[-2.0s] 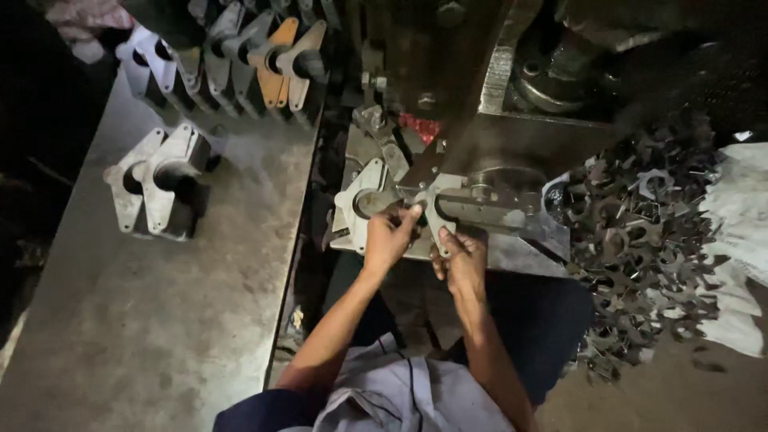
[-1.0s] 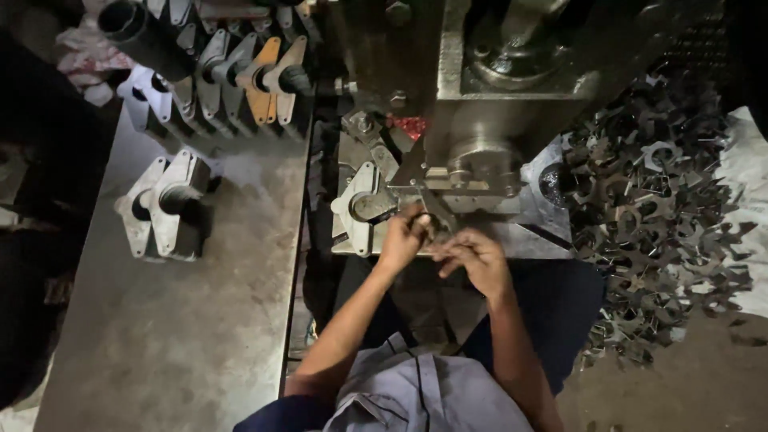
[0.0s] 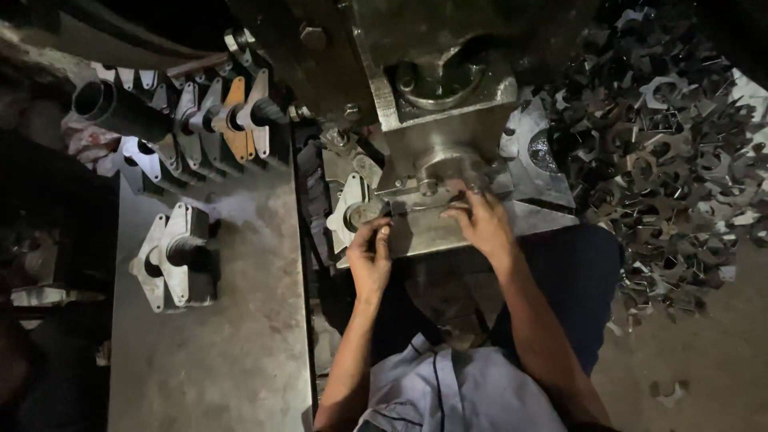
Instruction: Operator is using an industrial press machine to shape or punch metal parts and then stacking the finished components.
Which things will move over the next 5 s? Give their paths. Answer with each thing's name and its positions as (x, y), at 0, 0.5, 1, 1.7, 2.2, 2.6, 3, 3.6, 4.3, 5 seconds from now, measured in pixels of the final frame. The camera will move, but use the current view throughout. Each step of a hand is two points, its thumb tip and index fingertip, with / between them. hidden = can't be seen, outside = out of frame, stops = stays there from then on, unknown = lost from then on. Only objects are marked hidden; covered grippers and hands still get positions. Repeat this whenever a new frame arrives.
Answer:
grey forked metal plate: (430, 204) (450, 177) hidden hidden hidden hidden hidden hidden hidden hidden
grey forked metal plate: (342, 216) (345, 207) (406, 220) (403, 211) (418, 208) (417, 204) (418, 209) (450, 188) (576, 153) hidden
grey forked metal plate: hidden hidden (327, 225) (327, 225) (327, 225) (327, 225) (327, 225) (327, 225) (330, 214) (382, 237)
left hand: (385, 228)/(388, 221) (341, 221)/(328, 234) (399, 219)/(401, 231) (402, 237)/(397, 243) (409, 220)/(406, 202) (413, 211)/(421, 223) (410, 230)/(414, 225) (336, 212)/(317, 207) (320, 222)/(304, 232) (380, 234)/(373, 239)
right hand: (448, 209)/(461, 177) (463, 188)/(463, 180) (459, 213)/(434, 230) (422, 221)/(419, 237) (448, 205)/(433, 207) (443, 227)/(436, 231) (452, 209)/(435, 201) (443, 204)/(444, 185) (558, 191)/(550, 198) (417, 253)/(390, 271)

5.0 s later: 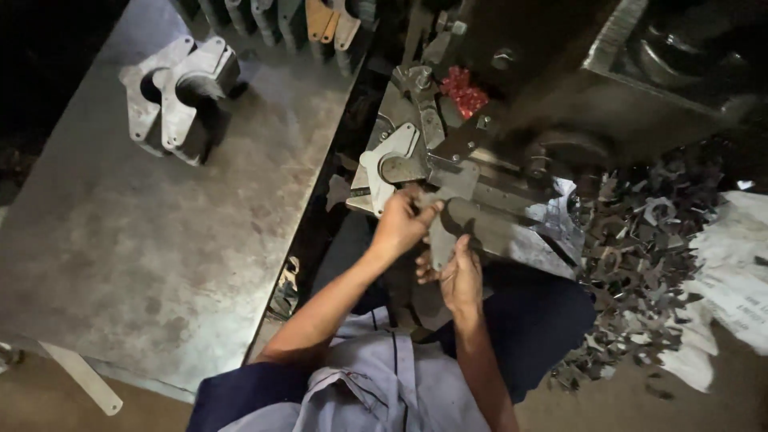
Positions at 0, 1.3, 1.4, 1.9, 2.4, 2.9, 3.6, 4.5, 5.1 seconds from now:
grey forked metal plate: (443, 210) (478, 164) (491, 179) (491, 173) (508, 190) (569, 186) hidden hidden hidden
grey forked metal plate: (377, 166) (377, 166) (377, 166) (377, 166) (377, 166) (391, 141) (447, 209) (461, 185) (484, 189)
left hand: (441, 206)/(429, 207) (454, 196)/(451, 168) (470, 185)/(473, 154) (478, 174)/(493, 165) (448, 190)/(453, 180) (387, 160)/(364, 165) (440, 200)/(430, 208) (446, 227)/(444, 227) (465, 192)/(474, 173)
right hand: (466, 241)/(429, 245) (517, 191)/(466, 200) (522, 194)/(494, 195) (510, 215)/(501, 211) (536, 213)/(526, 199) (558, 191)/(572, 168) (473, 224)/(445, 239) (480, 204)/(464, 224) (527, 200)/(509, 191)

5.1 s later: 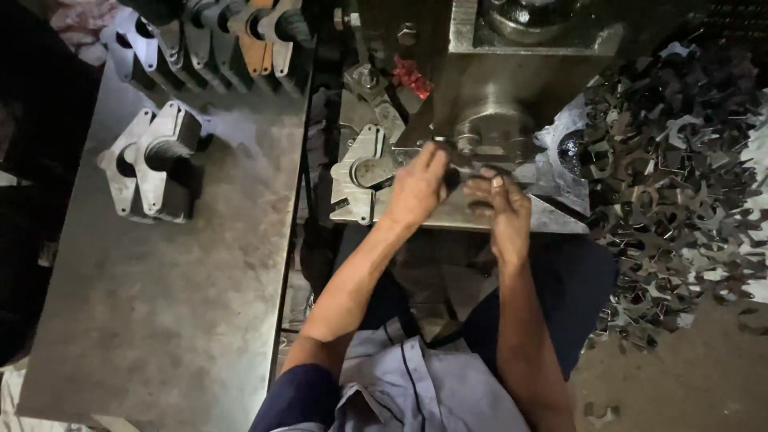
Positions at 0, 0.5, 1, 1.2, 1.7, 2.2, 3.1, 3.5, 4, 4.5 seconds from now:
grey forked metal plate: (461, 175) (452, 181) (447, 178) (449, 175) (451, 172) (499, 142) hidden hidden hidden hidden
grey forked metal plate: (347, 175) (347, 175) (347, 175) (347, 175) (347, 175) (367, 150) (431, 165) (420, 162) (461, 156) (460, 176)
left hand: (441, 182)/(446, 162) (441, 189)/(448, 185) (450, 195)/(454, 192) (450, 198)/(453, 195) (374, 161)/(357, 154) (338, 139)/(340, 160) (421, 169)/(410, 180) (410, 199)/(406, 188) (439, 169)/(445, 148) (442, 182)/(451, 171)
right hand: (499, 178)/(482, 172) (487, 190)/(478, 192) (497, 180)/(486, 172) (503, 178)/(490, 168) (499, 179)/(487, 164) (525, 156)/(521, 149) (443, 192)/(437, 205) (438, 179)/(431, 190) (493, 176)/(477, 169) (486, 186)/(477, 184)

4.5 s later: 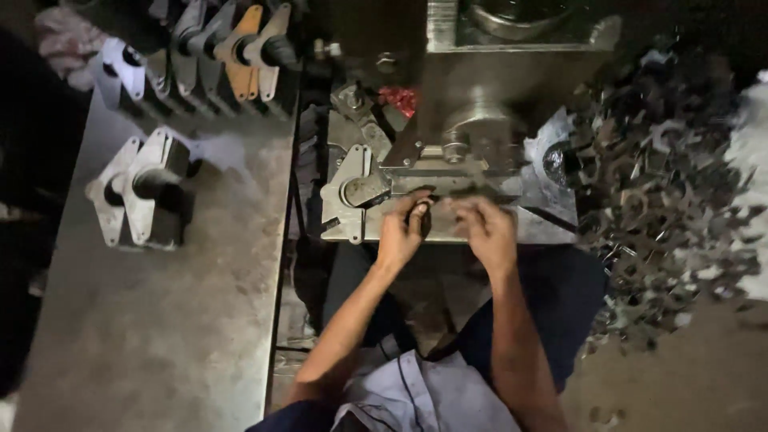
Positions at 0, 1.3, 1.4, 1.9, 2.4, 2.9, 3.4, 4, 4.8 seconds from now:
grey forked metal plate: (439, 198) (465, 192) (491, 204) hidden hidden hidden hidden hidden hidden
grey forked metal plate: (336, 193) (376, 220) (398, 226) (410, 201) (413, 190) (418, 204) (414, 204) (454, 191) hidden
rusty forked metal plate: hidden (321, 205) (321, 205) (321, 205) (321, 205) (321, 205) (321, 205) (337, 191) (362, 209)
left hand: (423, 205)/(430, 194) (364, 216)/(358, 223) (380, 219)/(376, 231) (397, 181)/(395, 201) (394, 245)/(385, 236) (400, 191)/(402, 191) (398, 227)/(402, 218) (330, 198)/(312, 214) (349, 202)/(337, 207)
right hand: (465, 207)/(455, 204) (483, 192)/(489, 188) (498, 193)/(502, 186) (423, 220)/(418, 225) (447, 202)/(433, 210) (473, 209)/(448, 198) (455, 210)/(442, 202) (466, 193)/(480, 185) (430, 233)/(412, 249)

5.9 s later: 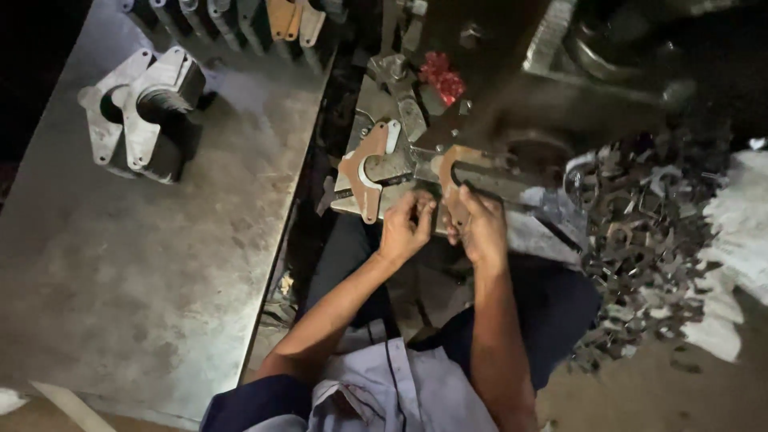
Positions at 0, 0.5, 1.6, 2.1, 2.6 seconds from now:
rusty forked metal plate: (450, 182) (460, 184) (503, 171) hidden hidden
rusty forked metal plate: (356, 169) (356, 169) (392, 162) (439, 202) (460, 193)
left hand: (431, 207)/(429, 202) (437, 172)/(450, 160) (371, 166)/(348, 176) (404, 194)/(403, 201) (438, 181)/(436, 192)
right hand: (468, 188)/(454, 200) (516, 187)/(489, 173) (503, 183)/(536, 164) (648, 198)/(599, 178) (455, 219)/(450, 234)

